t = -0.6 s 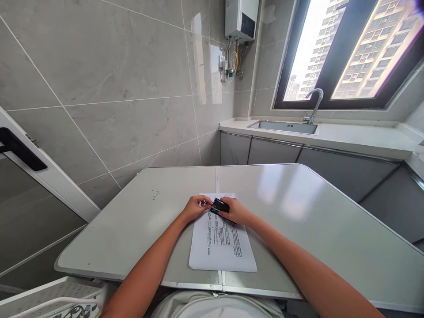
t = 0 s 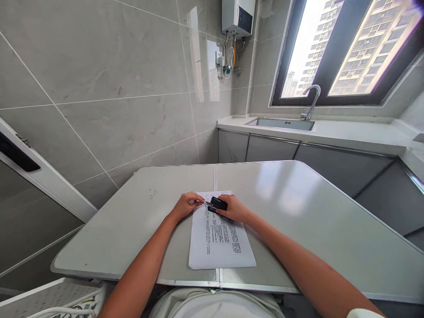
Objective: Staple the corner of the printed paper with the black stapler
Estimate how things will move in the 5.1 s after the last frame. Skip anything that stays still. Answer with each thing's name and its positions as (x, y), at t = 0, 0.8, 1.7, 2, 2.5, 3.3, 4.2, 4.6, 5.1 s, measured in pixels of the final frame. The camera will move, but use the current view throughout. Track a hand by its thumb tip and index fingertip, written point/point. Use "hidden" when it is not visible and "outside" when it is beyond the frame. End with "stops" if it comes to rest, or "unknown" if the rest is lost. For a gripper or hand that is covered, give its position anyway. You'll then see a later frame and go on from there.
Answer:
black stapler: (218, 206) (215, 213) (242, 191) (239, 196) (237, 191) stops
left hand: (203, 203)/(205, 203) (209, 217)/(208, 207) (204, 210)/(207, 200) (205, 210)/(208, 200) (207, 213)/(209, 202) (207, 213)/(209, 203) (206, 214)/(209, 203) (208, 211)/(210, 204) (230, 215)/(233, 200)
right hand: (217, 210)/(222, 209) (212, 219)/(216, 215) (241, 192)/(242, 191) (237, 202)/(236, 199) (235, 192)/(229, 186) stops

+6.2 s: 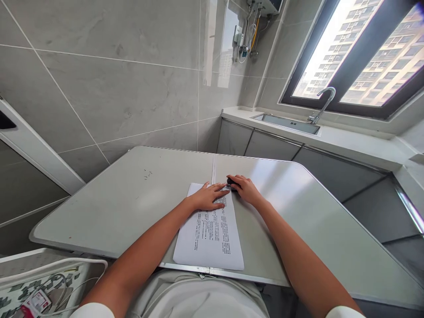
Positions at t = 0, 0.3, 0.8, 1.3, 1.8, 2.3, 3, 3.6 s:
black stapler: (233, 183) (231, 185) (231, 185) (230, 186) (242, 181) (204, 205) (242, 205) (240, 206)
printed white paper: (210, 225) (210, 226) (209, 226) (210, 224) (209, 225) (209, 227) (244, 224) (244, 224)
right hand: (233, 183)/(226, 177) (232, 184)/(225, 179) (232, 184)/(225, 180) (232, 187)/(226, 186) (248, 185)/(245, 181) (207, 209)/(207, 204) (239, 204)/(243, 202) (256, 180)/(255, 184)

